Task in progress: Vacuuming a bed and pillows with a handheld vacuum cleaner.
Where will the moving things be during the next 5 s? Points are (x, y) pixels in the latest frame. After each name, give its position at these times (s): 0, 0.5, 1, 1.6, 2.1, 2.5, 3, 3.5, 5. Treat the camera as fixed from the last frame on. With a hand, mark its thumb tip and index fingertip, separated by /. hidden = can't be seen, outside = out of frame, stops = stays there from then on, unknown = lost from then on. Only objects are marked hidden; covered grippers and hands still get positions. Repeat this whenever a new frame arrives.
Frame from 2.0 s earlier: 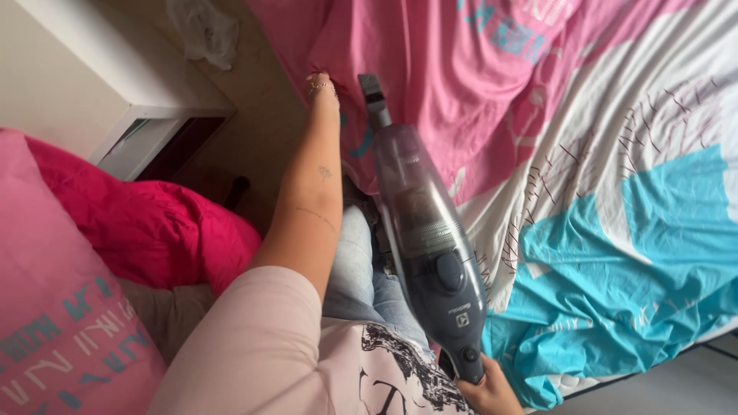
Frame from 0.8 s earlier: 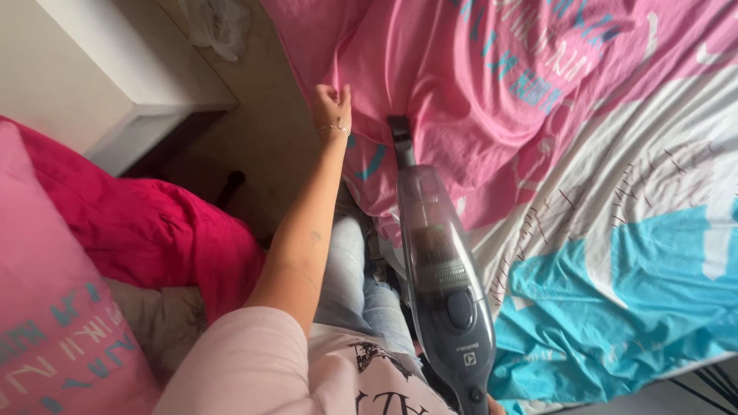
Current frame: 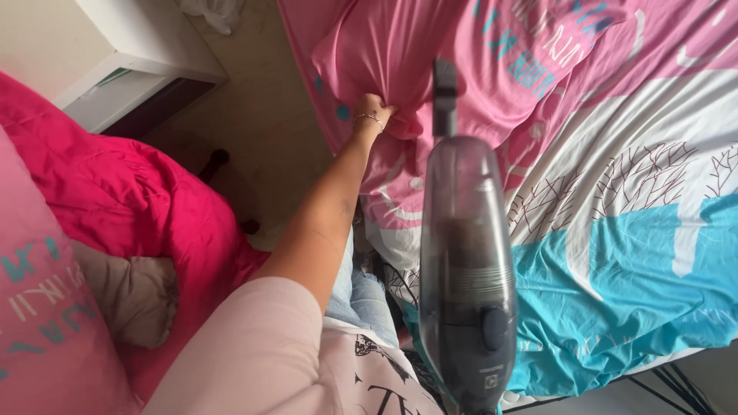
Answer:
grey handheld vacuum cleaner: hidden (441, 235) (440, 206) (435, 198) (435, 158) (467, 155) (556, 26) (566, 9) outside
pink pillow with lettering: (484, 52) (476, 58) (482, 47) (485, 42) (498, 40) (521, 24) (496, 8) outside (503, 143)
left hand: (398, 105)/(383, 110) (398, 118)/(394, 119) (395, 118)/(394, 123) (397, 123)/(392, 130) (393, 125)/(389, 131) (400, 135)/(385, 138) (391, 144)/(383, 143) (398, 136)/(388, 134) (428, 270)/(439, 263)

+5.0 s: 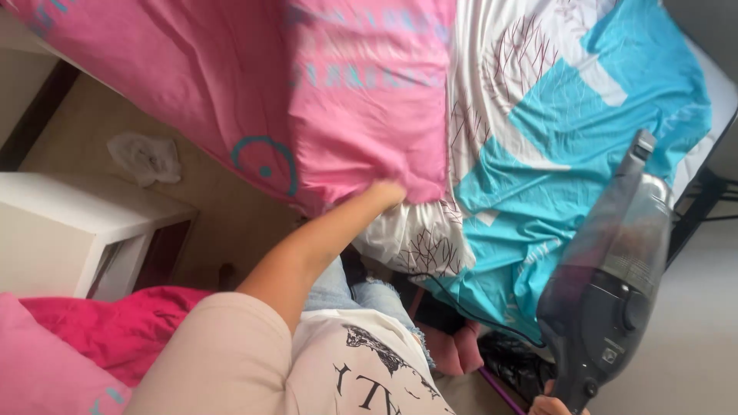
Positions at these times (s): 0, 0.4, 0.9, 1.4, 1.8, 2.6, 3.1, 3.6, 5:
grey handheld vacuum cleaner: (611, 277) (478, 238) (403, 223) (391, 213) (383, 179) (371, 61) (372, 35) (370, 203) (389, 224)
pink pillow with lettering: (369, 63) (353, 66) (342, 69) (344, 64) (332, 64) (340, 57) (341, 62) (358, 81) (362, 98)
left hand: (406, 197)/(412, 186) (348, 179)/(338, 187) (348, 156)/(349, 163) (345, 164)/(344, 173) (345, 169)/(342, 178) (348, 180)/(346, 187) (355, 188)/(350, 195) (348, 191)/(346, 200) (319, 199)/(317, 201)
right hand: (542, 404)/(542, 400) (465, 374)/(469, 370) (430, 360)/(427, 344) (412, 336)/(414, 329) (401, 299)/(404, 292) (390, 178)/(396, 173) (391, 164)/(396, 160) (406, 326)/(406, 315) (419, 358)/(419, 345)

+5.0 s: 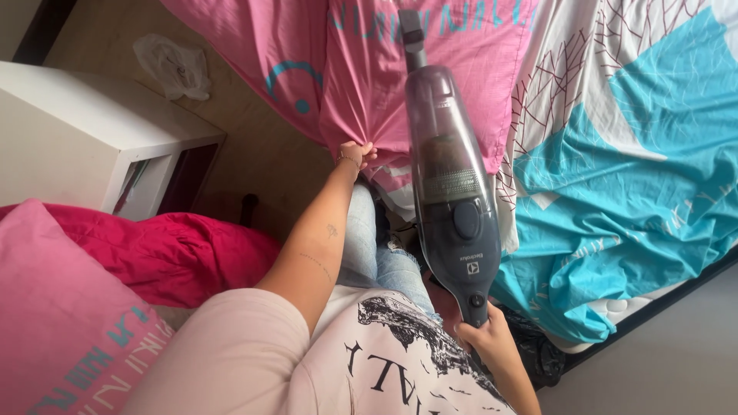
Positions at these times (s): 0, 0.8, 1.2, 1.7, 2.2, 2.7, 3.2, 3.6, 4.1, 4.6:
grey handheld vacuum cleaner: (451, 187) (428, 133) (424, 133) (425, 137) (435, 191) (455, 203) (484, 216) (494, 193) (508, 177) (505, 167)
left hand: (370, 146)/(368, 147) (389, 136)/(402, 154) (419, 149)/(429, 155) (376, 128)/(379, 144) (390, 121)/(419, 136) (410, 128)/(450, 141) (473, 139)/(492, 146) (499, 122)/(484, 135) (484, 159)/(503, 172) (473, 176)/(498, 190)
right hand: (459, 329)/(460, 316) (448, 248)/(453, 246) (455, 218)/(439, 228) (452, 203)/(431, 229) (474, 265)/(448, 287) (469, 318)/(465, 300) (462, 345)/(461, 329) (479, 320)/(485, 332) (486, 303)/(489, 308) (482, 274)/(487, 278)

